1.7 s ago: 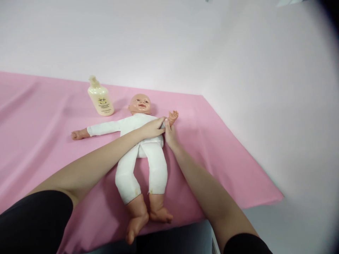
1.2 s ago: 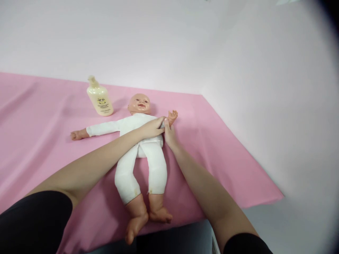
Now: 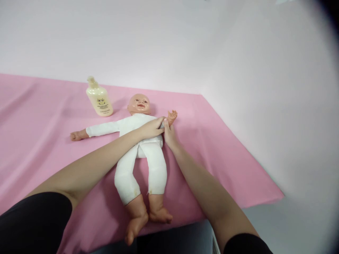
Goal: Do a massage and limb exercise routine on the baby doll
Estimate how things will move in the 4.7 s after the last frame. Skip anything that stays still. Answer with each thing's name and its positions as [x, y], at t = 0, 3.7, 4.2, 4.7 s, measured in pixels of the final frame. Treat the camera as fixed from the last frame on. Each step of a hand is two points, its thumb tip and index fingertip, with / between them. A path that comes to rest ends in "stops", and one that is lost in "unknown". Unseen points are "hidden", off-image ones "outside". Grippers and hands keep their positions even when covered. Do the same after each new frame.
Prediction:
baby doll with white cloth body: [141, 135] hidden [135, 138] [130, 136]

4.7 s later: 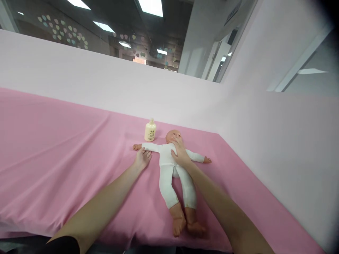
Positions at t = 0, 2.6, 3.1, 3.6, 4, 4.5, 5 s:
baby doll with white cloth body: [173, 158] [175, 158] [181, 154] stops
left hand: [145, 147]/[148, 146] [144, 151]/[146, 150] [170, 173]/[177, 173] [172, 170]/[184, 183] [181, 173]/[193, 187] [176, 173]/[184, 182] [173, 173]/[172, 172]

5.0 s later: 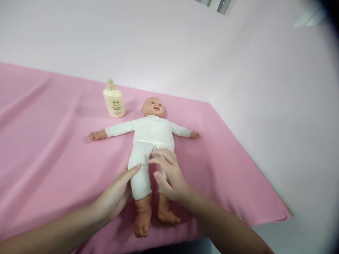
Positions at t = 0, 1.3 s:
left hand: [143, 164]/[146, 157] [148, 195]/[165, 190]
right hand: [152, 175]/[147, 165] [146, 208]/[140, 195]

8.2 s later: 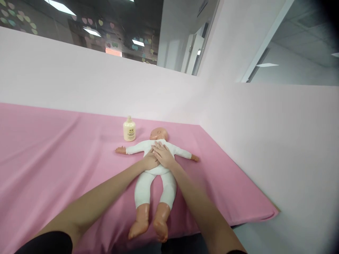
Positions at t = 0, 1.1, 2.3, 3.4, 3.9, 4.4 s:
right hand: [154, 152]/[151, 146] [163, 149]/[166, 143] [164, 148]/[165, 152] [164, 156]/[161, 157] [161, 147]/[163, 153] [161, 150]/[165, 147]

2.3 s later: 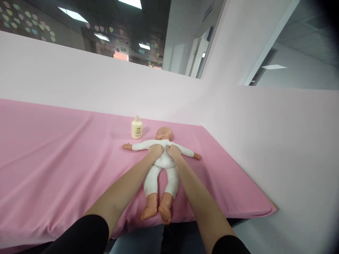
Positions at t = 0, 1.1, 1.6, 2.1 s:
right hand: [168, 146]/[169, 149] [168, 153]/[166, 154] [165, 145]/[167, 150] [165, 148]/[169, 145]

